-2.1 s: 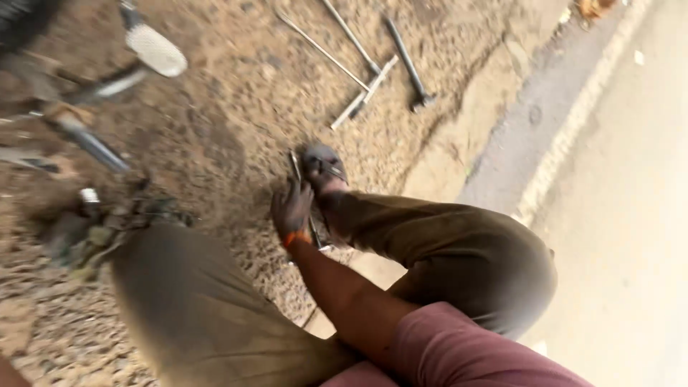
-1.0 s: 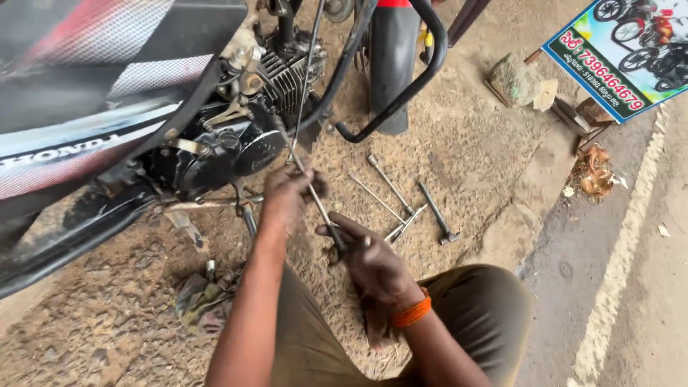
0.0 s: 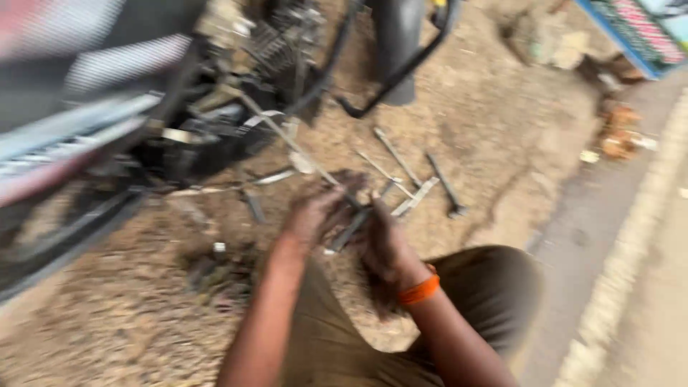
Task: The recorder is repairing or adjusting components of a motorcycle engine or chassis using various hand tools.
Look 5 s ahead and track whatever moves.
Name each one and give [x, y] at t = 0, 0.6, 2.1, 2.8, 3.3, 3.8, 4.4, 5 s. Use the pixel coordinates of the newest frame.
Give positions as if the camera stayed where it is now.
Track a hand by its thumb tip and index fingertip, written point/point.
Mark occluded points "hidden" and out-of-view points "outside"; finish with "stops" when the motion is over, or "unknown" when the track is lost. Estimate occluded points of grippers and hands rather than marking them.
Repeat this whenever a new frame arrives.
long T-handle socket wrench with black grip: [301, 154] [302, 159] [300, 154] [300, 152] [273, 176] [282, 173] [269, 173] [255, 177]
left hand: [341, 186]/[352, 177] [346, 196]/[340, 196] [339, 185]/[337, 182] [327, 179]/[327, 166] [285, 190]/[266, 157] [312, 200]/[327, 187] [311, 207]/[310, 199] [299, 215]/[298, 208]
right hand: [375, 202]/[349, 210] [382, 253]/[381, 271] [366, 242]/[375, 238] [350, 226]/[354, 203] [331, 249]/[335, 230] [348, 226]/[328, 255] [400, 270]/[378, 297] [345, 284]/[348, 302]

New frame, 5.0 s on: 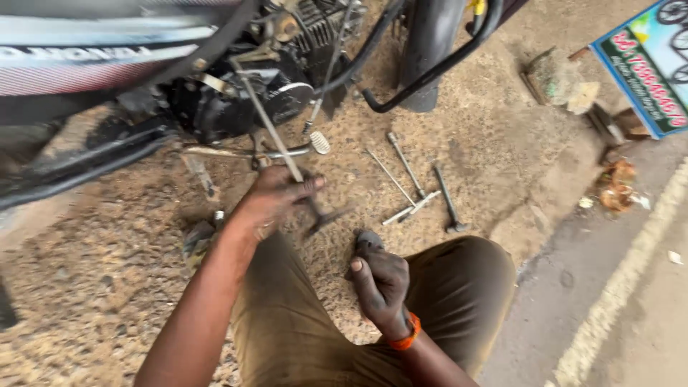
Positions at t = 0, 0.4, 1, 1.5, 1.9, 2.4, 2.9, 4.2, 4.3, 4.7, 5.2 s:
long T-handle socket wrench with black grip: [279, 145] [282, 142] [283, 145] [291, 141] [289, 147] [285, 149] [286, 149] [338, 158] [337, 156] [335, 146] [326, 141]
left hand: [316, 189]/[315, 184] [318, 178]/[319, 179] [314, 174]/[317, 171] [320, 172]/[324, 160] [322, 173]/[316, 162] [306, 161]/[313, 157] [261, 233]/[298, 207] [330, 152]/[321, 127] [328, 147]/[321, 123] [328, 156]/[323, 141] [461, 187]/[420, 204]
right hand: [357, 258]/[355, 279] [343, 267]/[360, 288] [336, 256]/[343, 264] [340, 241]/[358, 215] [335, 236]/[344, 209] [348, 221]/[348, 203] [336, 226]/[330, 217] [358, 217]/[368, 185] [367, 204]/[368, 176] [365, 194]/[363, 167] [359, 205]/[362, 213]

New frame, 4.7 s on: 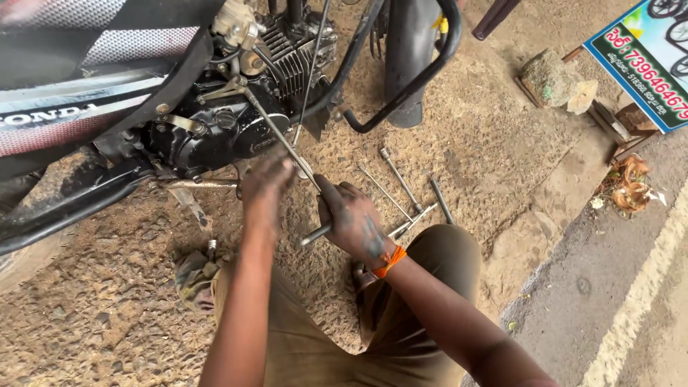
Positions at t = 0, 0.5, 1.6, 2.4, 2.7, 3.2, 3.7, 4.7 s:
long T-handle socket wrench with black grip: [295, 155] [294, 151] hidden [384, 187] stops
black clutch cable with metal adjuster end: [304, 102] [304, 102] [304, 102] [316, 112] [311, 78] [292, 90] [311, 88] [287, 89]
left hand: [287, 166]/[284, 151] [397, 189]/[365, 208] [277, 216]/[272, 223] [323, 171]/[305, 164] [290, 133]/[281, 126] [230, 103]/[231, 90] [246, 88]/[240, 74] [245, 158]/[234, 142]
right hand: [324, 200]/[320, 174] [325, 211]/[330, 218] [438, 144]/[447, 154] [294, 164]/[290, 161] [292, 114]/[282, 115] [291, 81]/[288, 81] [313, 88]/[311, 84] [269, 170]/[250, 121]

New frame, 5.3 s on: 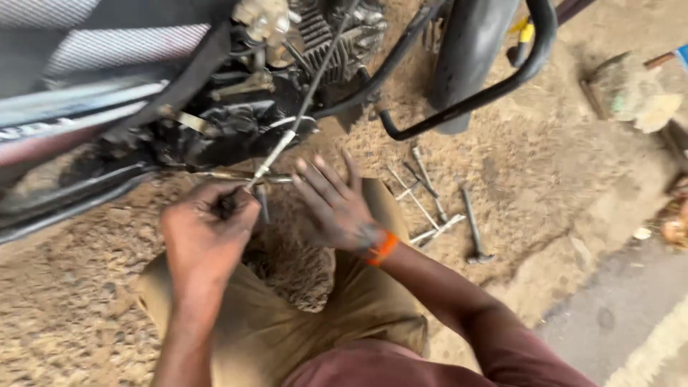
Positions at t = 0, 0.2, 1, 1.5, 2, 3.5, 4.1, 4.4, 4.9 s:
black clutch cable with metal adjuster end: [302, 111] [293, 107] [274, 113] [271, 113] [290, 120] [302, 101] [293, 96] [287, 100] [315, 121]
left hand: [245, 206]/[244, 190] [235, 204]/[232, 192] [227, 193]/[228, 177] [222, 195]/[224, 181] [234, 196]/[235, 185] [230, 195]/[226, 185] [241, 194]/[238, 182] [234, 193]/[228, 185] [276, 182]/[267, 179]
right hand: [295, 212]/[277, 181] [284, 214]/[254, 176] [290, 207]/[266, 162] [297, 211]/[285, 167] [290, 205]/[284, 156] [337, 227]/[332, 199] [263, 192]/[265, 134] [310, 214]/[300, 180] [284, 160]/[273, 146]

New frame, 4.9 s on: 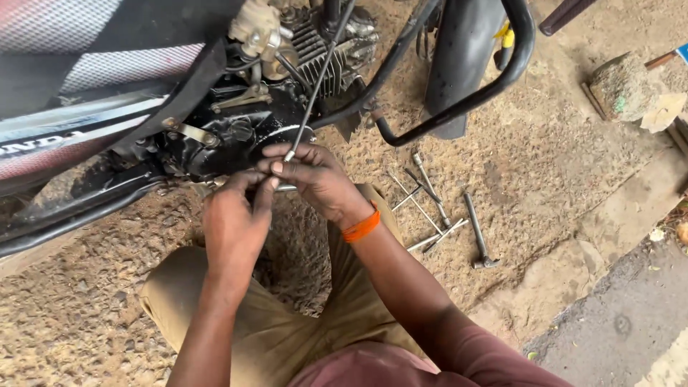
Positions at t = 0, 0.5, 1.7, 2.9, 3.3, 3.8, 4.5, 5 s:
black clutch cable with metal adjuster end: [303, 124] [299, 114] [305, 126] [293, 122] [314, 111] [313, 97] [315, 96] [313, 91]
left hand: [271, 184]/[263, 181] [262, 175]/[261, 169] [267, 182]/[265, 177] [258, 176]/[257, 171] [260, 124]/[259, 114] [247, 95]/[239, 80] [239, 92]/[230, 82] [245, 94]/[239, 85]
right hand: [278, 163]/[267, 149] [283, 160]/[267, 136] [286, 166]/[273, 144] [311, 143]/[314, 129] [285, 126]/[286, 111] [281, 99]/[281, 88] [293, 115]/[283, 98] [293, 108]/[284, 93]

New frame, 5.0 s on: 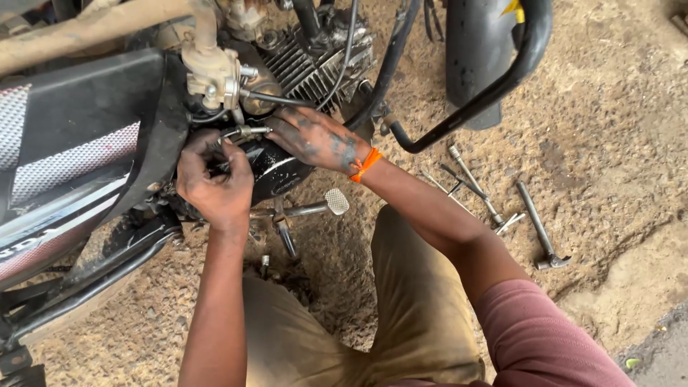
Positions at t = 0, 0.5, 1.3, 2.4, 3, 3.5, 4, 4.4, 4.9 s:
black clutch cable with metal adjuster end: [303, 120] [312, 112] [328, 119] [315, 124] [308, 118] [311, 121] [310, 125] [306, 119] [314, 124]
left hand: [225, 144]/[215, 138] [226, 148]/[225, 137] [238, 147]/[227, 135] [236, 154]/[226, 148] [233, 151]/[225, 132] [226, 167]/[221, 145] [266, 158]/[220, 146] [238, 131]/[231, 136] [232, 146]/[230, 139]
right hand: [289, 138]/[275, 125] [338, 132]/[339, 123] [315, 122]/[321, 104] [310, 119]/[309, 120] [300, 128]/[299, 119] [303, 129]/[303, 119] [303, 128]/[300, 119] [303, 125]/[292, 121] [309, 126]/[303, 126]

